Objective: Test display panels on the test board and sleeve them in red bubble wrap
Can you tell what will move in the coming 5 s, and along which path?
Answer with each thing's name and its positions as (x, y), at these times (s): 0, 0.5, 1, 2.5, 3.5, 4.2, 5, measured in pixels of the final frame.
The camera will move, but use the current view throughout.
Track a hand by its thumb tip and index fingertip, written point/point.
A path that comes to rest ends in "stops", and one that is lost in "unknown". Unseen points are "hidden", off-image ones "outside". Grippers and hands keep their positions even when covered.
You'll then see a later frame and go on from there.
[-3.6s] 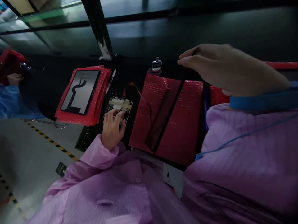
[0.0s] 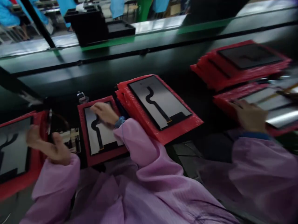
display panel with black flex cable: (103, 129) (104, 128) (102, 123) (13, 161) (6, 162) stops
red bubble wrap sleeve: (103, 133) (103, 132) (101, 125) (15, 166) (3, 169) stops
orange test board ribbon cable: (50, 121) (68, 121) stops
left hand: (78, 131)/(75, 122) (107, 152)/(99, 137) (94, 147)/(79, 135) outside (103, 154)/(106, 149) (106, 156)/(108, 150) (43, 179)/(38, 171)
right hand: (91, 107)/(91, 114) (108, 100)/(107, 102) (110, 87)/(111, 93) (112, 143)/(103, 141) (92, 114)/(92, 102) (88, 108)/(86, 99) (90, 109)/(86, 100)

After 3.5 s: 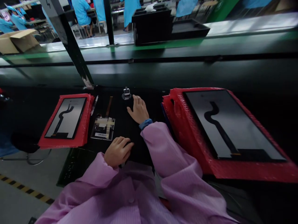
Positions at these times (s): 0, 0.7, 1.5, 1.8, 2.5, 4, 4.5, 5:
display panel with black flex cable: (230, 124) (230, 124) (230, 124) (230, 124) (230, 124) (230, 124) (230, 124) (216, 116)
red bubble wrap sleeve: (230, 134) (230, 134) (230, 134) (230, 134) (230, 134) (230, 134) (230, 134) (216, 125)
left hand: (129, 147)/(134, 144) (131, 150)/(134, 146) (80, 143)/(80, 135) (77, 146)/(83, 139) (62, 134)/(63, 136) (128, 148)/(133, 145) (153, 146)/(152, 143) (205, 138)/(194, 132)
right hand: (129, 107)/(132, 95) (127, 101)/(127, 91) stops

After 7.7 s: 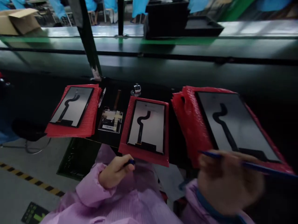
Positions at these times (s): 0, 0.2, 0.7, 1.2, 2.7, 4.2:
blue pen: (247, 164) (178, 146) (169, 141) (163, 142) outside (172, 101)
blue pen cap: (130, 162) (130, 142) (134, 136) (133, 136) (132, 134) hidden
left hand: (134, 164)/(131, 170) (134, 144)/(133, 145) (136, 137)/(136, 137) (136, 137)/(136, 136) (134, 136)/(136, 135) (123, 97)/(122, 91)
right hand: (221, 155)/(205, 155) (158, 135)/(158, 137) (154, 133)/(156, 139) (149, 135)/(152, 145) outside/(290, 163) (169, 108)/(174, 101)

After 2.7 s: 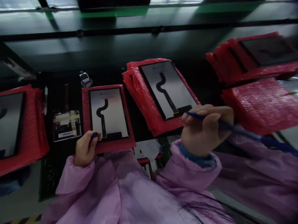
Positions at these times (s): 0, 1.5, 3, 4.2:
blue pen: (240, 131) (124, 88) (124, 95) (124, 95)
orange test board ribbon cable: (67, 97) hidden (86, 102) (91, 114)
left hand: (96, 137)/(100, 134) (74, 97)/(71, 90) (86, 99)/(86, 105) (92, 116)/(91, 117)
right hand: (211, 112)/(199, 117) (124, 94)/(126, 86) (100, 105)/(91, 114) (95, 115)/(98, 120)

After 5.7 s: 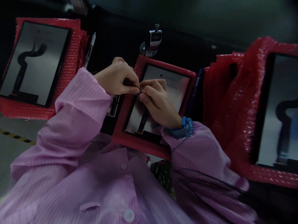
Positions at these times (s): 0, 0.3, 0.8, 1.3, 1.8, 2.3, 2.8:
display panel with black flex cable: (157, 103) (157, 103) (157, 103) (157, 103) (155, 104) (137, 99) (112, 84)
orange test board ribbon cable: (138, 90) (138, 88) (123, 78) (123, 78) (123, 78) hidden hidden
left hand: (137, 89)/(135, 92) (138, 90)/(135, 91) (108, 109)/(107, 99) (107, 113)/(112, 101) (126, 125)/(130, 111) (120, 87)/(122, 95) (101, 65)/(105, 59)
right hand: (140, 94)/(138, 100) (140, 93)/(137, 99) (154, 82)/(139, 91) (165, 78)/(149, 85) (162, 129)/(166, 117) (170, 157)/(177, 106) (121, 137)/(113, 100)

